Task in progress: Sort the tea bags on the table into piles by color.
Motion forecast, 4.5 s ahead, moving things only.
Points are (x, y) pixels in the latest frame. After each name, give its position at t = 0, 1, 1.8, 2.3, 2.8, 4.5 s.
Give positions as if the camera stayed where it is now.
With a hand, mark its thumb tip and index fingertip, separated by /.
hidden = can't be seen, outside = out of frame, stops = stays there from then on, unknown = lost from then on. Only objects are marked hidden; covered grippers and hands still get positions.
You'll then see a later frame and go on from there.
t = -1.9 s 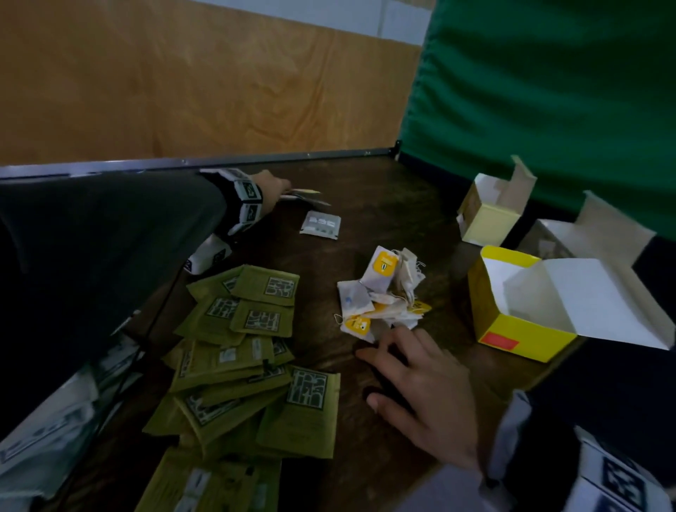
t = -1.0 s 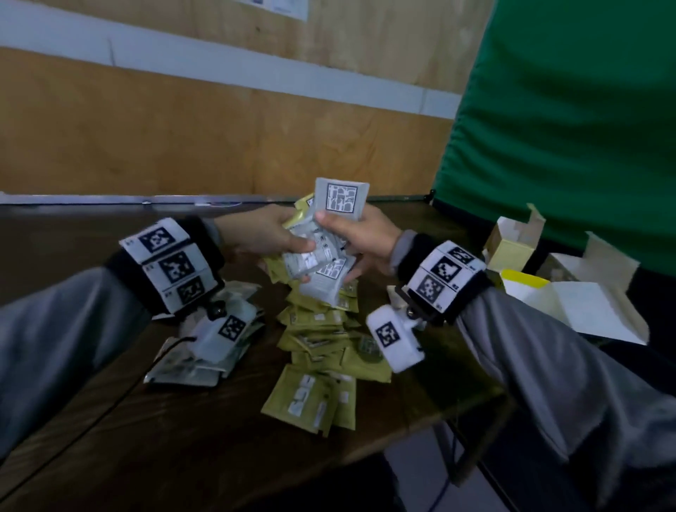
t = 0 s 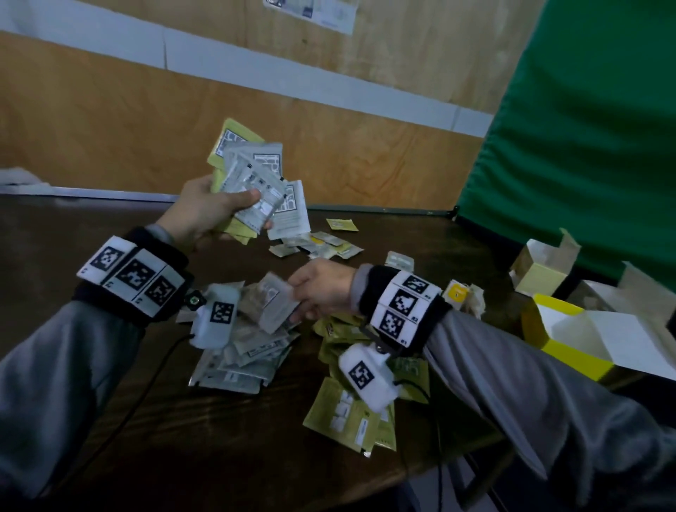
bunch of green tea packets: (232, 174) (246, 201) (257, 209) (262, 218) (248, 204) (320, 266)
bunch of grey tea packets: (261, 190) (280, 216) (308, 222) (313, 222) (317, 219) (264, 305)
left hand: (261, 193)/(256, 190) (261, 205)/(258, 198) (247, 192)/(249, 213) (258, 205)/(260, 218) (241, 195)/(237, 213) (312, 225)/(324, 249)
right hand: (294, 298)/(286, 303) (269, 208)/(276, 206) (308, 219)/(311, 216) (307, 211)/(312, 205) (308, 207)/(321, 199) (325, 257)/(332, 255)

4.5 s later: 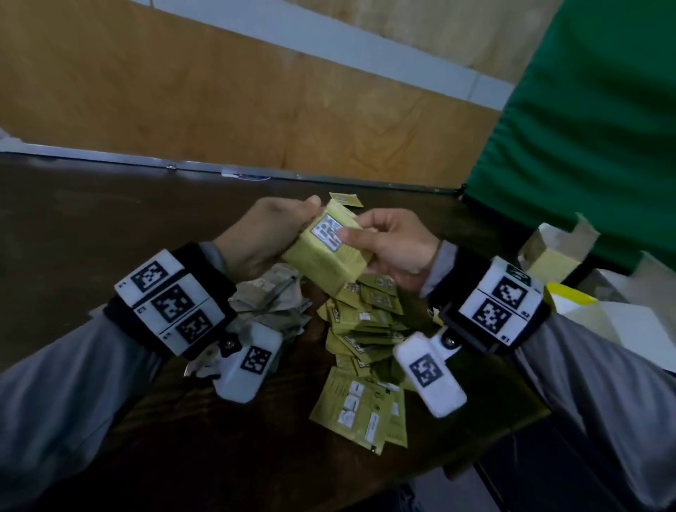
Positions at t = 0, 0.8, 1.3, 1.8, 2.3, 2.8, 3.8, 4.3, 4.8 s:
bunch of green tea packets: (328, 246) (392, 302) stops
pair of grey tea packets: hidden (342, 223) (342, 205) (341, 191) (341, 179) (436, 216) (492, 233) (528, 257) (540, 263)
white tea bag with yellow tag: hidden (340, 214) (339, 208) (339, 203) (338, 200) (419, 243) (444, 252) (470, 261) (467, 285)
left hand: (322, 200)/(335, 228) (329, 224)/(335, 220) (352, 251)/(328, 204) (319, 230)/(324, 204) (333, 200)/(327, 193) (424, 237)/(433, 228) (464, 244)/(463, 237) (491, 254)/(483, 244) (481, 237)/(451, 242)
right hand: (335, 237)/(344, 235) (454, 374)/(452, 360) (460, 374)/(452, 365) (459, 372)/(453, 366) (463, 348)/(465, 345) (436, 238)/(439, 227) (477, 246)/(486, 244) (519, 267)/(523, 264) (542, 270)/(548, 267)

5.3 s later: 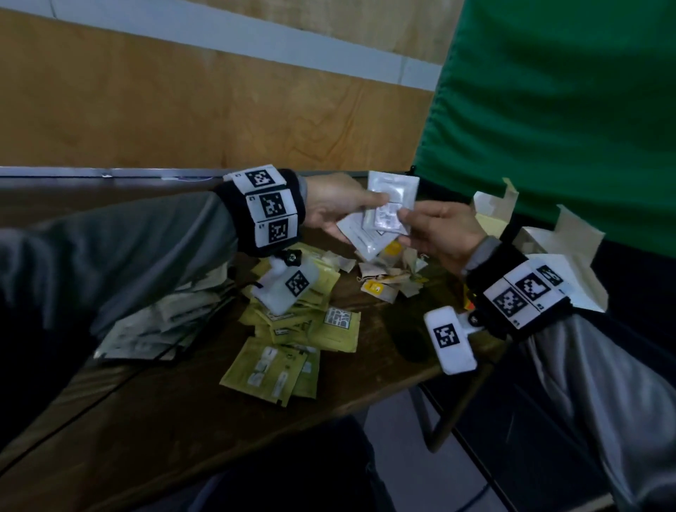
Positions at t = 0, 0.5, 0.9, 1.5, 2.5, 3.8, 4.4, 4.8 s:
grey tea packet: (345, 222) (345, 222) (345, 222) (349, 225) (178, 176) (178, 153) (79, 114) (147, 136)
pair of grey tea packets: (380, 214) (201, 257) (194, 264) (194, 264) (194, 264) (194, 264) (194, 264) hidden
green tea packet: (285, 212) (285, 212) (285, 212) (285, 212) (285, 212) (240, 186) (138, 131) (195, 169)
small bunch of grey tea packets: (280, 203) (280, 203) (280, 203) (280, 203) (280, 203) (201, 155) (204, 195) (171, 238)
left hand: (390, 197)/(386, 214) (188, 243)/(212, 243) (220, 202)/(224, 197) (155, 156)/(166, 155) (174, 175)/(176, 178) (204, 162)/(203, 164) (103, 119)/(111, 141) (161, 150)/(158, 145)
right hand: (397, 213)/(390, 214) (353, 285)/(338, 258) (361, 278)/(354, 267) (345, 223)/(348, 208) (236, 186)/(281, 196) (224, 158)/(218, 159) (227, 202)/(224, 196) (210, 229)/(213, 215)

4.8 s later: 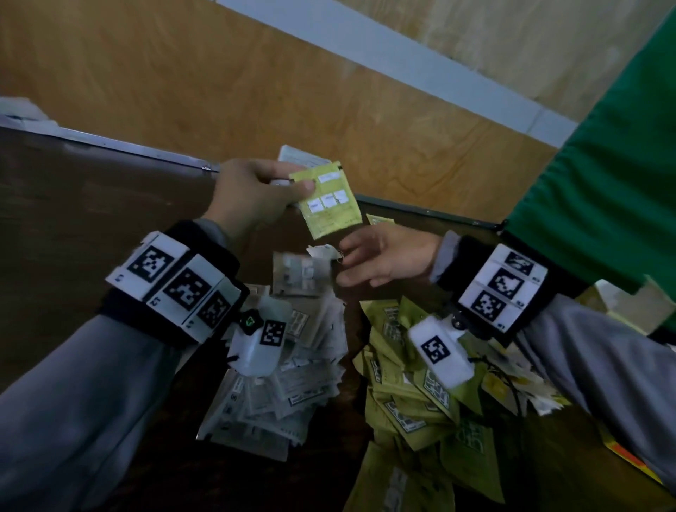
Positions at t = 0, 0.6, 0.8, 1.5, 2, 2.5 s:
grey tea packet: (301, 160) (405, 288) (361, 288) (305, 296) stops
green tea packet: (380, 220) (380, 220) (380, 220) (380, 220) (382, 233) (356, 266)
green tea packet: (326, 200) (462, 252) (476, 273) (418, 351) stops
left hand: (313, 180)/(307, 171) (393, 277)/(402, 258) (356, 260)/(369, 261) (280, 182)/(284, 173) (252, 189)/(254, 179) (289, 195)/(293, 186)
right hand: (338, 281)/(333, 257) (470, 249)/(477, 254) (488, 269)/(489, 274) (391, 243)/(397, 232) (363, 229)/(370, 230) (328, 266)/(320, 253)

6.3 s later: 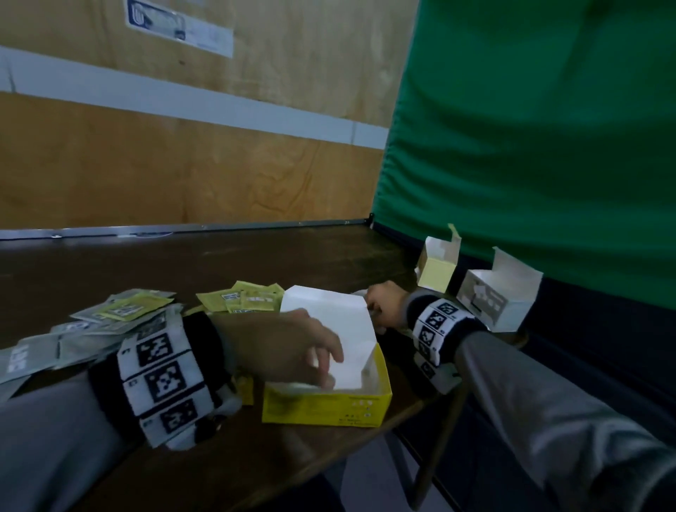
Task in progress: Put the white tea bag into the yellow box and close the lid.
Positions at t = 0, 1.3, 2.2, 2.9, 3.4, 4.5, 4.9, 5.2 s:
white tea bag with yellow tag: hidden (299, 308) (289, 280) (283, 261) (287, 252) (298, 286) (289, 371) (286, 370)
white tea bag with yellow tag: hidden (346, 290) (310, 308) (362, 303) (326, 335) (365, 315) (336, 356) (319, 372)
left hand: (335, 383)/(341, 361) (333, 334)/(335, 330) (322, 295)/(333, 311) (309, 247)/(325, 264) (313, 237)/(330, 253) (306, 266)/(323, 269) (305, 361)/(322, 350) (297, 354)/(308, 341)
right hand: (375, 323)/(373, 321) (355, 287)/(347, 286) (315, 309)/(310, 283) (368, 282)/(353, 287) (305, 328)/(295, 327) (335, 292)/(337, 292) (341, 359)/(325, 338) (319, 361)/(310, 344)

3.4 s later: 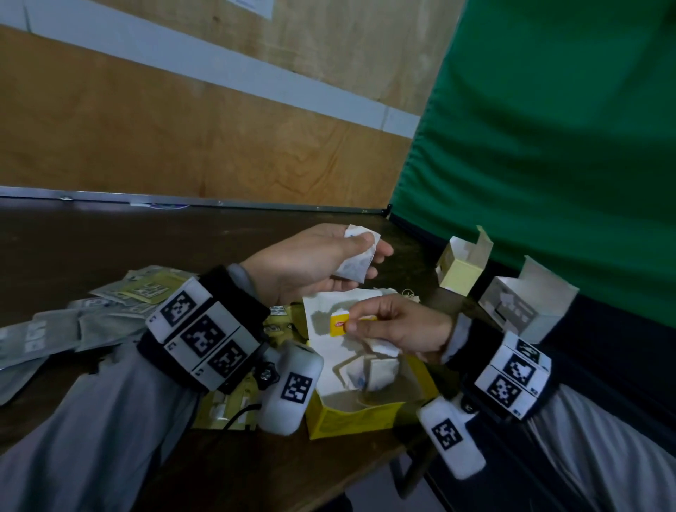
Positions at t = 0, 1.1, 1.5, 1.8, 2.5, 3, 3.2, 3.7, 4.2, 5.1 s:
white tea bag with yellow tag: (358, 253) (357, 289) (344, 381) (338, 379) (347, 388) (332, 379) (332, 379) (332, 379) hidden hidden
white tea bag with yellow tag: (372, 340) (415, 323) (378, 362) (359, 377) (365, 377) (397, 340) (394, 357) (360, 378) (335, 382) (335, 382)
white tea bag with string: (381, 373) (381, 373) (381, 373) (381, 373) (381, 373) (381, 373) (381, 373) (411, 357) (398, 336) (384, 367)
left hand: (371, 235)/(389, 254) (355, 264)/(371, 268) (348, 366)/(363, 354) (338, 357)/(347, 342) (335, 383)/(356, 384) (374, 324)/(375, 336) (400, 333)/(394, 343) (366, 359)/(381, 360) (401, 371)/(392, 337) (369, 382)/(373, 360)
right hand: (347, 330)/(337, 328) (381, 293)/(382, 294) (380, 364)/(365, 341) (359, 366)/(347, 345) (374, 374)/(361, 361) (407, 343)/(405, 341) (406, 348)/(406, 344) (409, 346)/(409, 327) (395, 324)/(399, 312) (390, 350)/(382, 348)

